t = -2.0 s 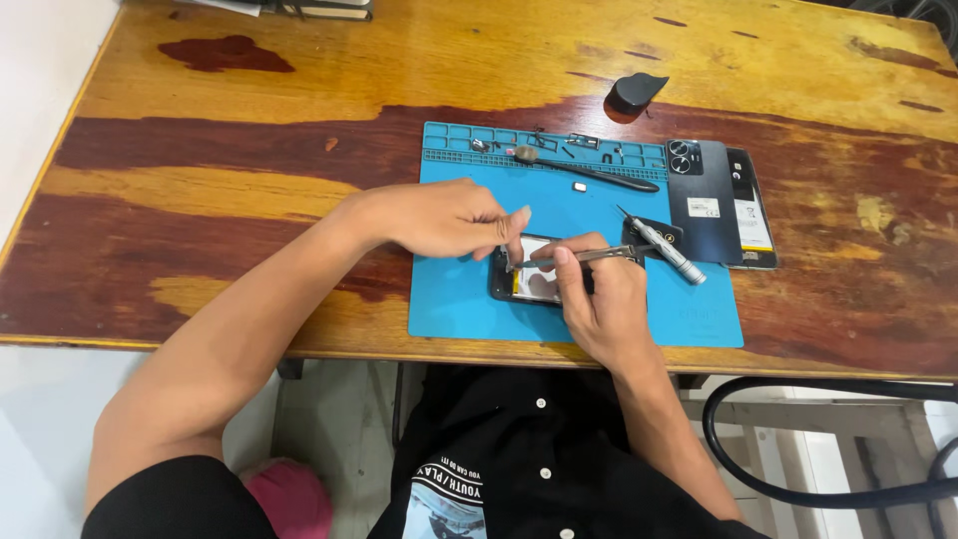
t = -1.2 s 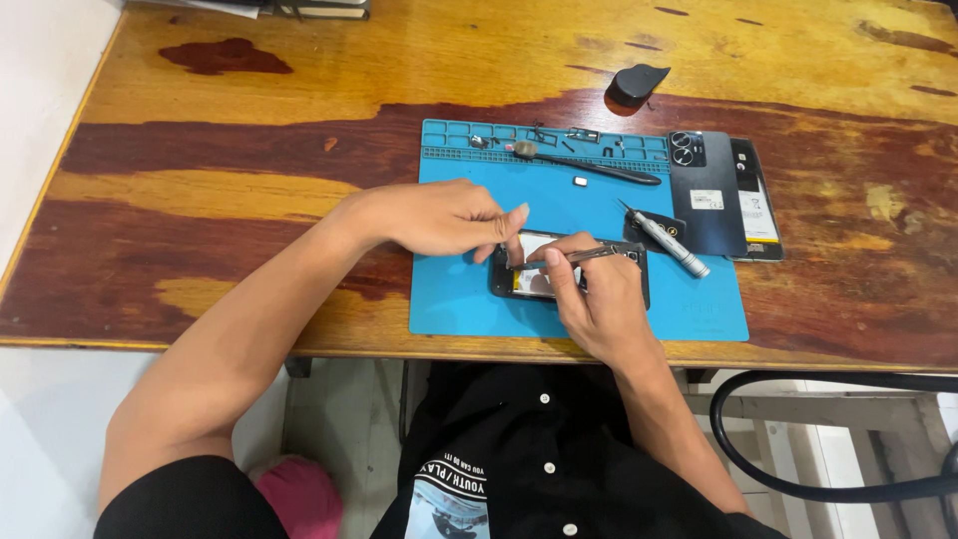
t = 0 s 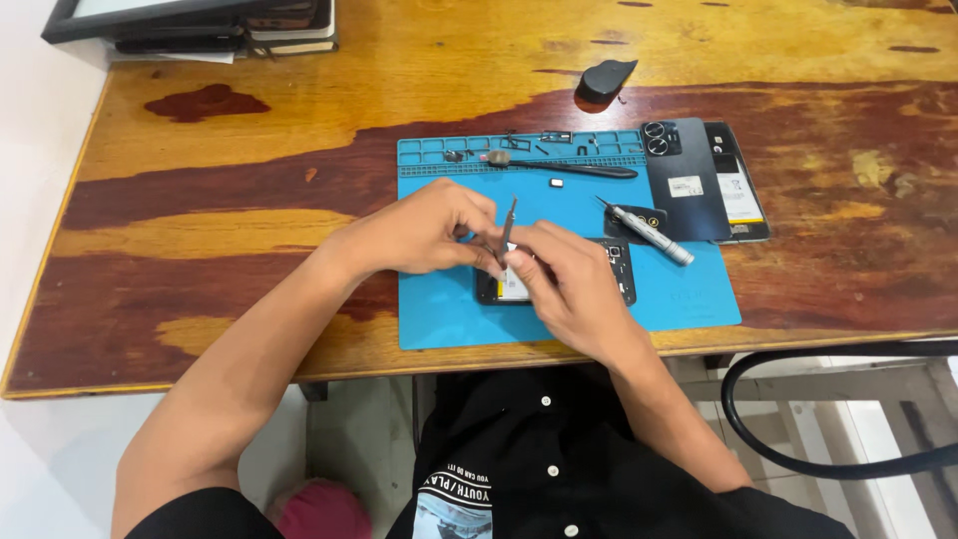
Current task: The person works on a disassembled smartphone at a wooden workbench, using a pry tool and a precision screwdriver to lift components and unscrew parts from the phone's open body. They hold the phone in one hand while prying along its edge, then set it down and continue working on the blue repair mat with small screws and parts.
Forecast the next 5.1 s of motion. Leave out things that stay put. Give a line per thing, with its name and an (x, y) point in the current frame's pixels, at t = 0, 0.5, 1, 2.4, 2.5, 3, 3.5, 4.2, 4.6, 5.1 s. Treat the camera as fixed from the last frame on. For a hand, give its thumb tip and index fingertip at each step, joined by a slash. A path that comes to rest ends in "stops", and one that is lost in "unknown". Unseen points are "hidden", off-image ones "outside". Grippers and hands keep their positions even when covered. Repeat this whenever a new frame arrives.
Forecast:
flat metal pry tool: (507, 234) (487, 236) (459, 259) (415, 273) (424, 263) (429, 276) (439, 265) (451, 264) (556, 236) (530, 222)
left hand: (492, 274)/(498, 262) (472, 271)/(484, 259) (441, 289)/(446, 282) (393, 279)/(417, 274) (386, 277)/(407, 269) (399, 285)/(424, 272) (411, 279)/(443, 272) (398, 267)/(441, 266) (411, 225)/(421, 214) (378, 203)/(386, 191)
right hand: (504, 253)/(506, 246) (473, 261)/(477, 248) (438, 277)/(454, 274) (392, 286)/(392, 266) (391, 283)/(400, 266) (400, 293)/(407, 261) (413, 283)/(415, 259) (418, 274)/(423, 258) (525, 216)/(526, 197) (535, 236)/(535, 208)

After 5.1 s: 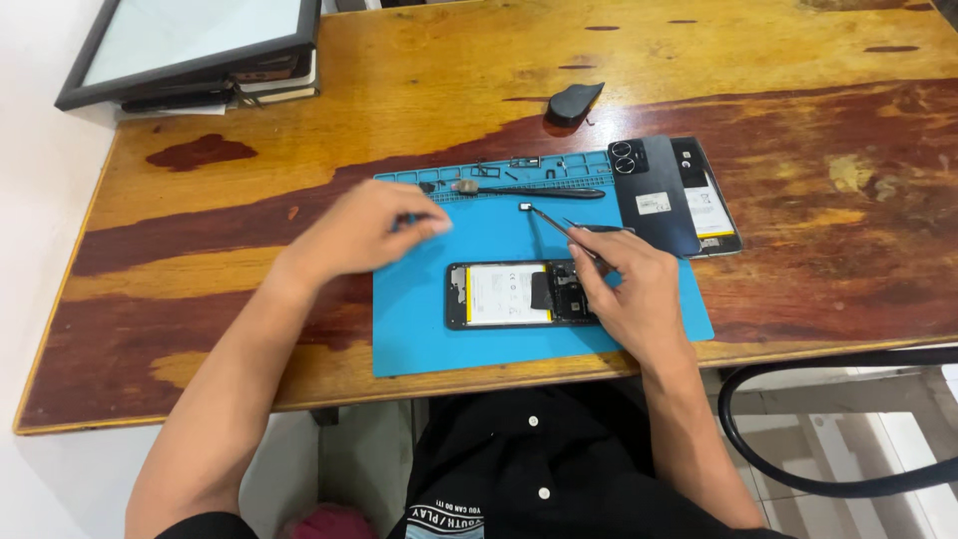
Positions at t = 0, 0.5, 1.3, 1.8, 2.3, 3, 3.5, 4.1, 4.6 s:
flat metal pry tool: (570, 237) (583, 239) (484, 226) (494, 214) (495, 222) (541, 192) (523, 198) (528, 189) (521, 211)
small black and silver speaker module: (525, 207) hidden hidden hidden hidden (481, 204) (454, 214) hidden hidden
left hand: (444, 230)/(447, 219) (398, 206)/(396, 199) (425, 222)/(422, 199) (445, 231)/(438, 214) (448, 232)/(437, 208) (460, 243)/(457, 219) (466, 238)/(452, 206) (462, 231)/(461, 211) (446, 213)/(449, 198)
right hand: (575, 248)/(573, 225) (587, 243)/(582, 217) (483, 235)/(471, 216) (505, 218)/(495, 200) (497, 228)/(485, 210) (558, 182)/(550, 184) (556, 182)/(538, 190) (551, 188)/(535, 181) (531, 219)/(517, 203)

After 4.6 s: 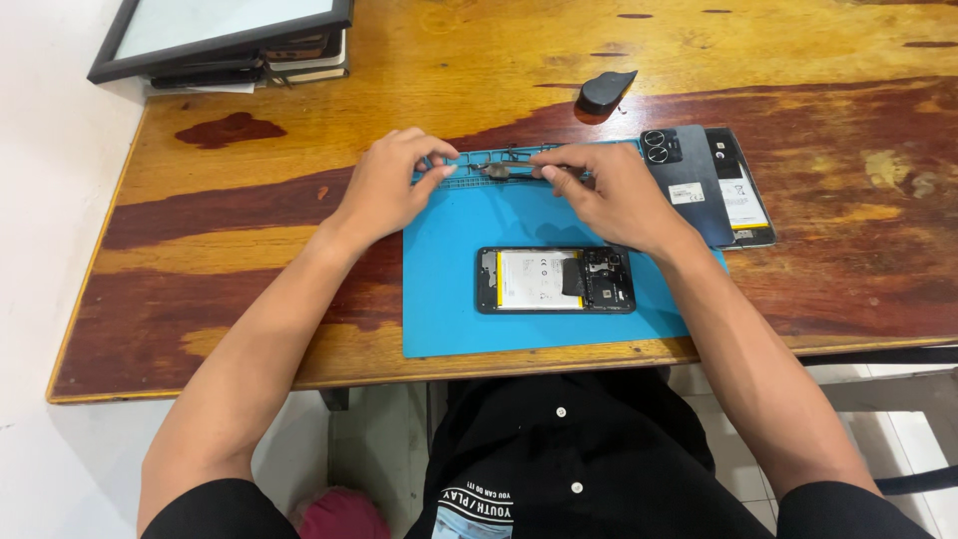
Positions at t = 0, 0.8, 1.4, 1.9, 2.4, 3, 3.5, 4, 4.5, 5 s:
flat metal pry tool: (536, 166) (527, 163) (496, 181) (474, 185) (470, 193) (517, 158) (618, 125) (706, 122) (692, 122) (672, 109)
small black and silver speaker module: hidden hidden (442, 174) (416, 172) (412, 180) (459, 170) (562, 161) (576, 151) (591, 142) (605, 132)
left hand: (459, 167)/(463, 152) (448, 148)/(451, 142) (436, 136)/(439, 130) (431, 128)/(434, 122) (429, 129)/(431, 125) (436, 139)/(433, 132) (437, 144)/(436, 135) (440, 155)/(441, 145) (438, 162)/(440, 152) (443, 162)/(445, 153)
right hand: (546, 174)/(532, 159) (554, 156)/(533, 156) (505, 191)/(487, 167) (484, 202)/(464, 171) (487, 210)/(464, 186) (530, 156)/(525, 142) (637, 101)/(631, 81) (730, 83)/(732, 59) (722, 88)/(712, 78) (704, 85)/(688, 64)

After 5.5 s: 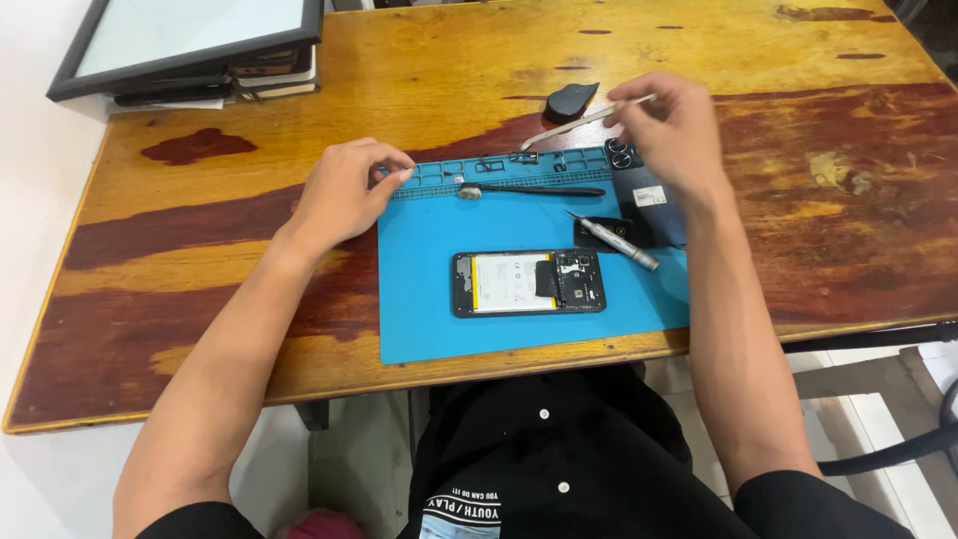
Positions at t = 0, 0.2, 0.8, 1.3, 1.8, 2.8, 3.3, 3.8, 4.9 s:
flat metal pry tool: (587, 120) (573, 135) (579, 133) (575, 136) (581, 133) (554, 142) (539, 153) (607, 146) (580, 137)
small black and silver speaker module: (525, 145) (518, 158) (518, 158) (519, 158) (527, 157) (496, 167) (484, 170) hidden (524, 166)
left hand: (416, 172)/(419, 160) (418, 171)/(420, 161) (420, 174)/(423, 165) (420, 177)/(425, 166) (422, 178)/(425, 168) (430, 189)/(433, 179) (439, 196)/(436, 186) (441, 196)/(438, 182) (429, 188)/(429, 178)
right hand: (608, 95)/(599, 86) (594, 108)/(588, 107) (590, 109)/(584, 108) (590, 109)/(584, 111) (603, 106)/(594, 105) (571, 118)/(564, 120) (560, 132)/(551, 136) (629, 126)/(625, 127) (612, 108)/(617, 108)

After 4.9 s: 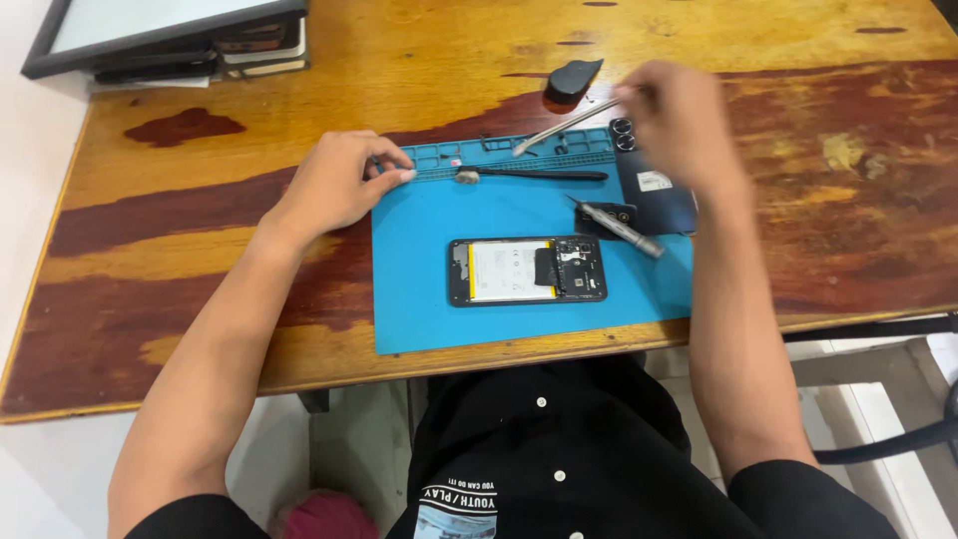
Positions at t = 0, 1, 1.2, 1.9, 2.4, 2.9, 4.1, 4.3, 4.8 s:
flat metal pry tool: (578, 118) (509, 168) (466, 160) (456, 175) (483, 172) (502, 164) (513, 168) (521, 162) (537, 172)
small black and silver speaker module: (518, 150) (441, 188) (433, 186) (402, 182) (418, 184) (436, 185) (435, 206) (432, 215) (421, 208)
left hand: (415, 174)/(416, 163) (412, 162)/(413, 153) (394, 143)/(393, 137) (395, 150)/(395, 145) (419, 184)/(411, 174) (448, 211)/(446, 176) (442, 213)/(436, 201) (436, 223)/(437, 210) (481, 296)/(471, 240)
right hand: (613, 87)/(618, 88) (522, 167)/(525, 164) (489, 171)/(477, 151) (510, 176)/(466, 153) (517, 174)/(507, 153) (515, 152)/(524, 159) (524, 149)/(537, 155) (535, 146)/(546, 146) (513, 193)/(514, 179)

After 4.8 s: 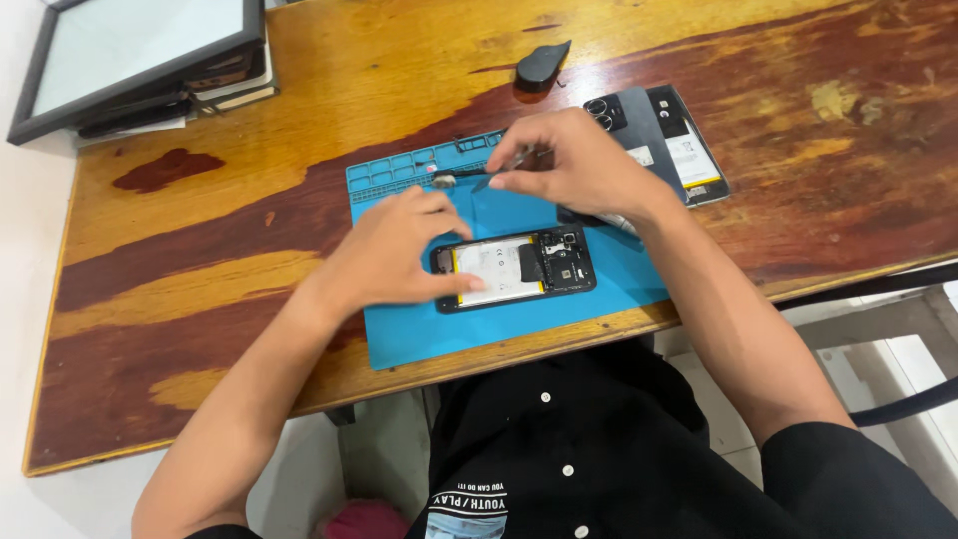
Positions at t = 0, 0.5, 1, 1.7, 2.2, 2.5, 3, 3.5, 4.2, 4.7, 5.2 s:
opened smartphone with exposed battery: (513, 269) (514, 269) (419, 135) (394, 194) stops
flat metal pry tool: (516, 160) (539, 117) (569, 211) (519, 254) (513, 260) (511, 259) (509, 260) (499, 252) (494, 251) (487, 247) (474, 251)
left hand: (476, 292)/(461, 238) (490, 305)/(467, 256) (408, 169)/(428, 139) (427, 228)/(442, 165) (420, 225)/(441, 170) (421, 220)/(440, 170) (426, 213)/(441, 171) (427, 194)/(445, 176) (420, 182)/(440, 173) stops
right hand: (495, 185)/(495, 170) (530, 118)/(531, 112) (588, 225)/(589, 216) (536, 267)/(533, 254) (524, 267)/(528, 260) (521, 267)/(523, 259) (518, 270)/(522, 261) (507, 266)/(513, 251) (518, 258)/(503, 249) (506, 257)/(500, 250) (501, 261)/(493, 254)

